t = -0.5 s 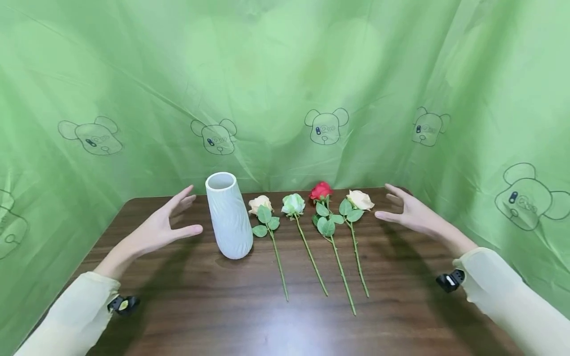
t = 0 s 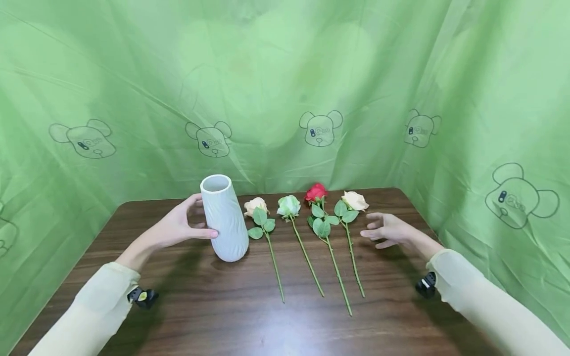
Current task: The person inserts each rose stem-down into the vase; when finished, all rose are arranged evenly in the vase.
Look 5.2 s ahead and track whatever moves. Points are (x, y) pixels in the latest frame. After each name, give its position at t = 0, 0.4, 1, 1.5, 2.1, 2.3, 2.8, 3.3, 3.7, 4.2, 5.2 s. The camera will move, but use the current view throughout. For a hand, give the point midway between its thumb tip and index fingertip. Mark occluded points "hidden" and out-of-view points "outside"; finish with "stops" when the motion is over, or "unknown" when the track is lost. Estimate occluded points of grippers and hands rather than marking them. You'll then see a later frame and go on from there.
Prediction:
peach rose: (347, 227) (347, 227) (347, 227) (349, 229) (349, 229) (350, 229) (353, 230) (352, 227) (353, 219) (351, 204) (344, 184)
right hand: (365, 226) (355, 232) (350, 234) (348, 236) (349, 237) (349, 237) (354, 237) (354, 235) (353, 227) (351, 211) (339, 189)

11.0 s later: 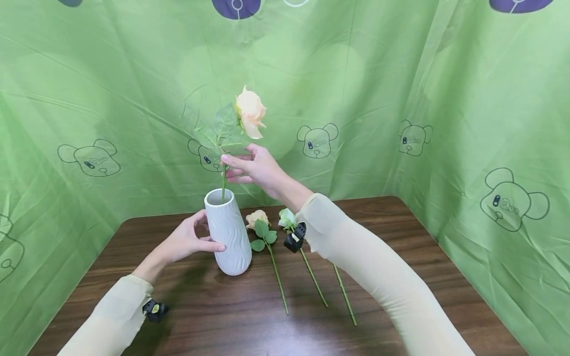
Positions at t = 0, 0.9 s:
peach rose: (223, 151) (217, 162)
right hand: (223, 153) (213, 161)

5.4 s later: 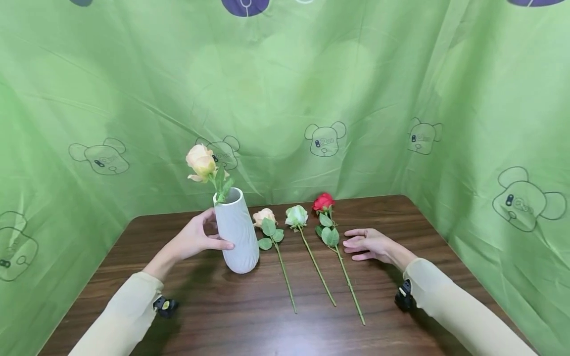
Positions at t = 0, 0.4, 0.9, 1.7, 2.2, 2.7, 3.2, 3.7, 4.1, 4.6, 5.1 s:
red rose: (337, 247) (337, 247) (337, 247) (338, 247) (338, 247) (338, 247) (340, 247) (346, 238) (351, 222) (348, 221) (345, 217)
right hand: (346, 240) (345, 240) (337, 242) (336, 245) (338, 244) (337, 246) (339, 244) (343, 236) (346, 217) (344, 213) (344, 204)

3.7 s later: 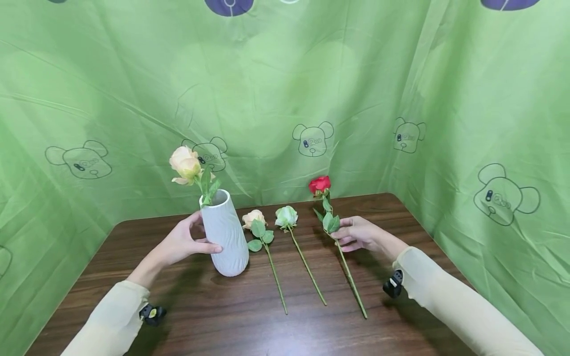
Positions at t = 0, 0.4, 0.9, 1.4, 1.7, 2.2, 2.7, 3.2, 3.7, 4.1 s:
red rose: (336, 237) (340, 221) (337, 220) (334, 216) (333, 213) (329, 208) (324, 204) (324, 187) (320, 173) (316, 158)
right hand: (332, 235) (335, 217) (333, 213) (333, 204) (333, 199) (337, 196) (336, 200) (337, 185) (334, 175) (322, 157)

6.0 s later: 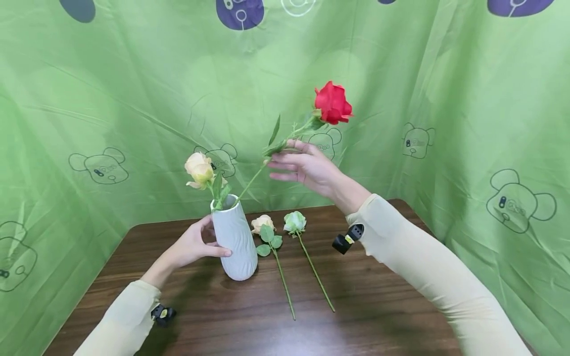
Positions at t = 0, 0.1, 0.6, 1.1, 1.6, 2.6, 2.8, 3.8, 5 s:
red rose: (269, 159) (265, 159) (249, 161) (238, 164) (231, 167) (230, 181) stops
right hand: (277, 154) (272, 153) (249, 159) (237, 163) (229, 167) (243, 173) (246, 176) (296, 214) (301, 246)

